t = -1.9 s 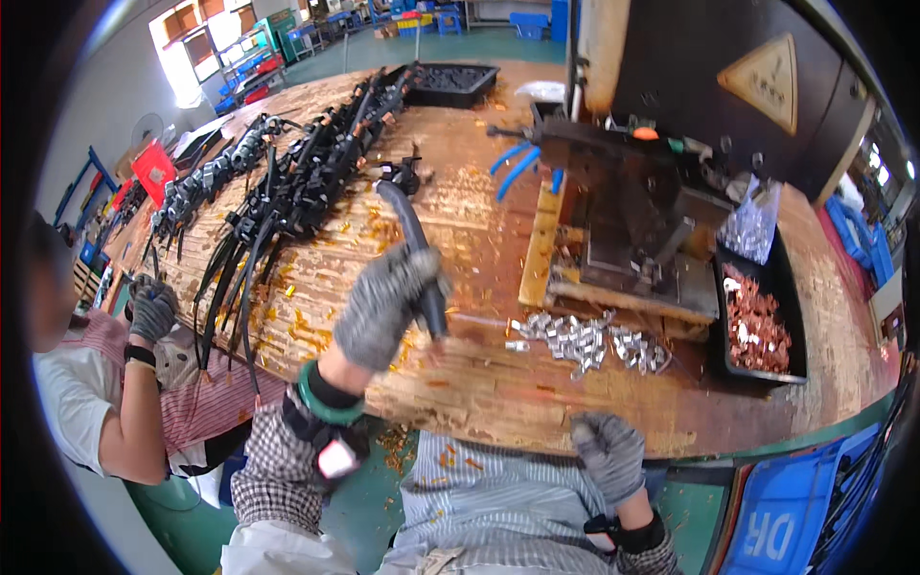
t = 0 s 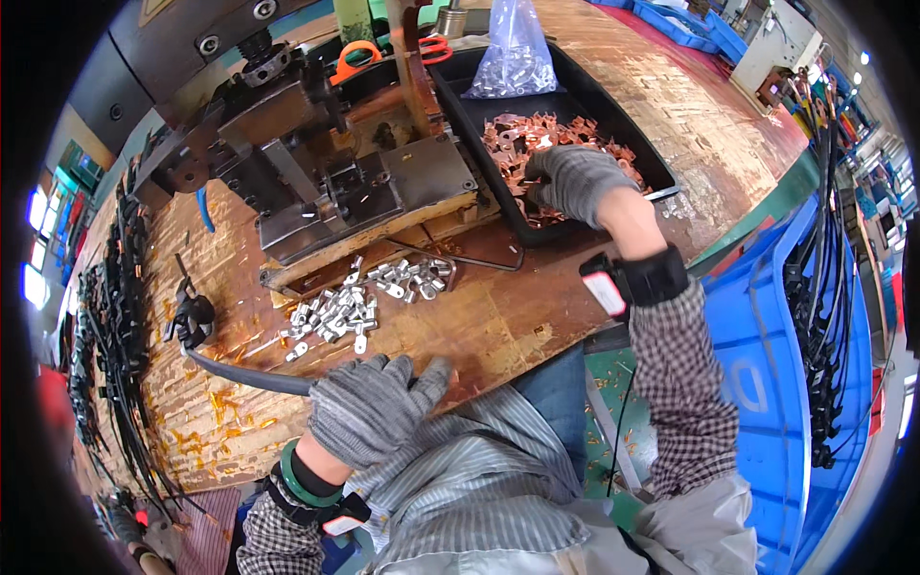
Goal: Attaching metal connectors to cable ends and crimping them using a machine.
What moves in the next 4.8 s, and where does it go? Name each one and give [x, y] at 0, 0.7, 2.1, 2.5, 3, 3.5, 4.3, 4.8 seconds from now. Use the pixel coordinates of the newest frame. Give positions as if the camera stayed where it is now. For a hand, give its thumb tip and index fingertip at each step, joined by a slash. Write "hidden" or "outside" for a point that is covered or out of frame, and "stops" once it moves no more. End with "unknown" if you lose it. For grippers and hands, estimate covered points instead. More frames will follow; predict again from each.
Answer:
black cable with battery clamp: [244, 377] [245, 358] [247, 364] [239, 360] [255, 343] [249, 301] [249, 357] [202, 361]
copper ring terminal: hidden hidden [450, 367] [434, 365] [454, 346] [457, 326] [407, 335] [387, 319]
left hand: [414, 397]/[428, 372] [412, 383]/[426, 344] [413, 379]/[414, 348] [408, 378]/[408, 347] [199, 360]/[165, 345] [171, 355]/[144, 344] [196, 385]/[170, 366] [317, 344]/[319, 339]
right hand: [532, 187]/[535, 171] [509, 249]/[500, 229] [479, 365]/[476, 347] [453, 374]/[450, 349] [470, 344]/[473, 338] [475, 323]/[475, 316] [421, 325]/[414, 314] [396, 299]/[394, 287]

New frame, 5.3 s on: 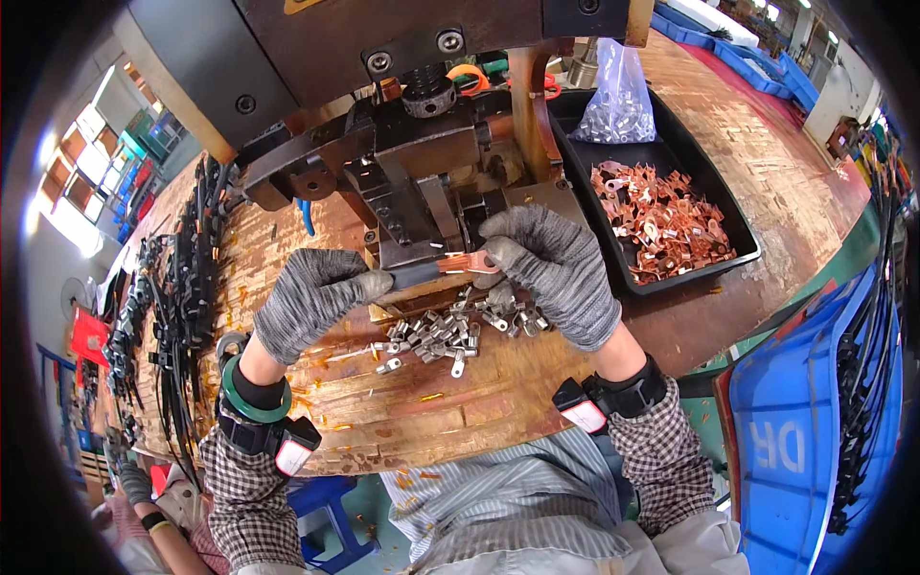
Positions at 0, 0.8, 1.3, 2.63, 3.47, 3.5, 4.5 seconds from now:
black cable with battery clamp: [402, 276] [371, 247] [372, 253] [290, 366] [267, 353] [194, 356] [318, 418]
copper ring terminal: [479, 263] [462, 226] [462, 222] [498, 358] [619, 276] [619, 276] hidden
left hand: [384, 287]/[376, 292] [354, 264]/[359, 255] [359, 258]/[366, 254] [439, 388]/[418, 371] [218, 398]/[212, 385] [189, 398]/[192, 384] [433, 447]/[431, 422]
right hand: [497, 246]/[487, 233] [475, 210]/[471, 202] [487, 204]/[489, 198] [509, 356]/[508, 350] [613, 409]/[601, 351] [644, 409]/[629, 338] [449, 433]/[449, 409]

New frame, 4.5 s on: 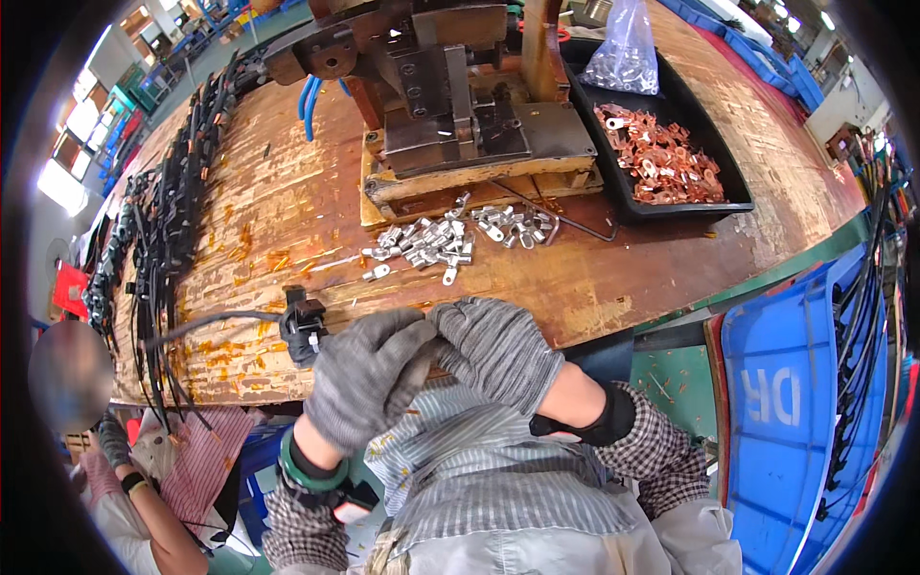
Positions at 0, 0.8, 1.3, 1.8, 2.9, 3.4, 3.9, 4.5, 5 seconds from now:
black cable with battery clamp: [295, 322] [300, 308] [305, 319] [306, 318] [309, 315] [304, 319] [306, 316] [310, 322] [287, 292]
silver cable lug: hidden [503, 221] [481, 295] [479, 299] [483, 300] [475, 305] [464, 312] [463, 303] [479, 242]
left hand: [418, 358]/[417, 327] [438, 309]/[449, 288] [439, 309]/[446, 285] [438, 310]/[445, 286] [452, 319]/[458, 294] [448, 318]/[455, 289] [452, 317]/[462, 300] [330, 355]/[294, 339] [310, 325]/[261, 269]
right hand: [435, 347]/[436, 322] [524, 227]/[521, 212] [498, 298]/[489, 287] [492, 305]/[481, 293] [498, 298]/[486, 282] [500, 296]/[489, 284] [489, 320]/[483, 302] [485, 299]/[477, 292] [506, 242]/[494, 226]

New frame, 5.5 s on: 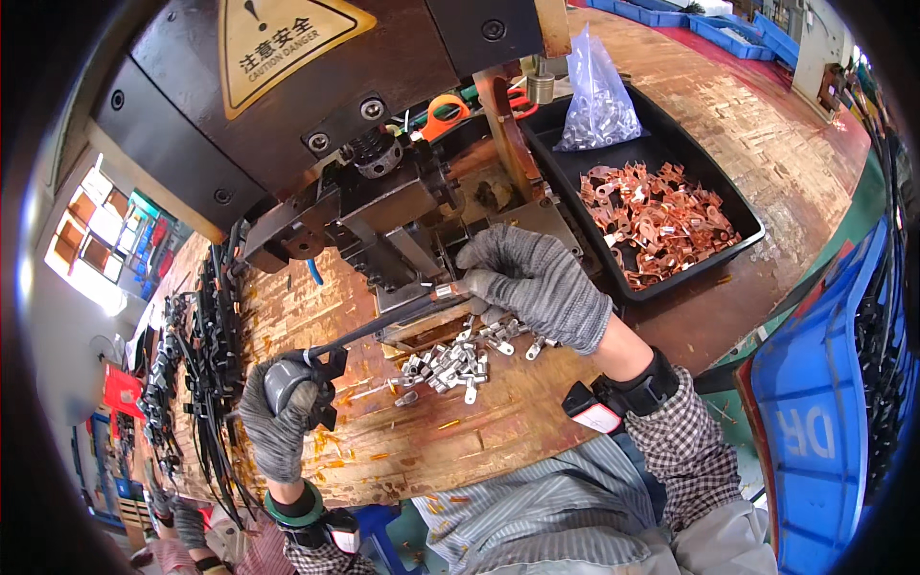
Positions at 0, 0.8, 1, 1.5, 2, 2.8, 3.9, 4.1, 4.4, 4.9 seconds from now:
black cable with battery clamp: [299, 377] [302, 346] [295, 351] [295, 352] [289, 357] [483, 476] hidden hidden hidden hidden
silver cable lug: [446, 290] [443, 267] [436, 269] [434, 272] [495, 301] [701, 399] [781, 549] hidden hidden hidden
left hand: [311, 388]/[288, 366] [300, 356]/[278, 336] [295, 357]/[273, 341] [299, 363]/[276, 336] [295, 362]/[273, 339] [474, 489]/[436, 457] unknown
right hand: [474, 278]/[464, 265] [459, 255]/[457, 253] [459, 256]/[459, 247] [474, 238]/[480, 230] [525, 202]/[530, 201] [501, 514]/[479, 461] unknown

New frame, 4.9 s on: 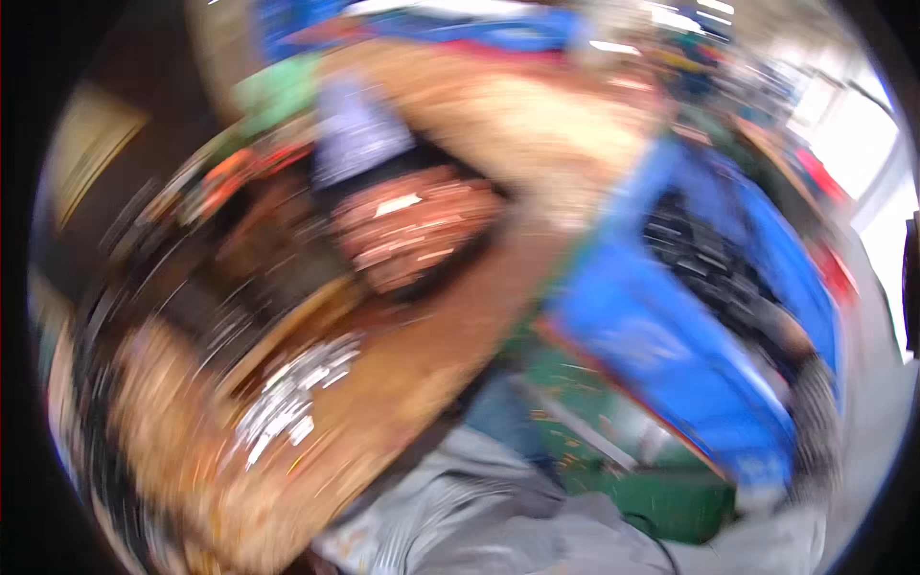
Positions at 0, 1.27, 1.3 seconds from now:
left hand: [246, 356]/[243, 347] [382, 480]/[368, 455] [381, 478]/[365, 456]
right hand: [677, 282]/[655, 275] [427, 473]/[418, 448] [429, 466]/[424, 444]

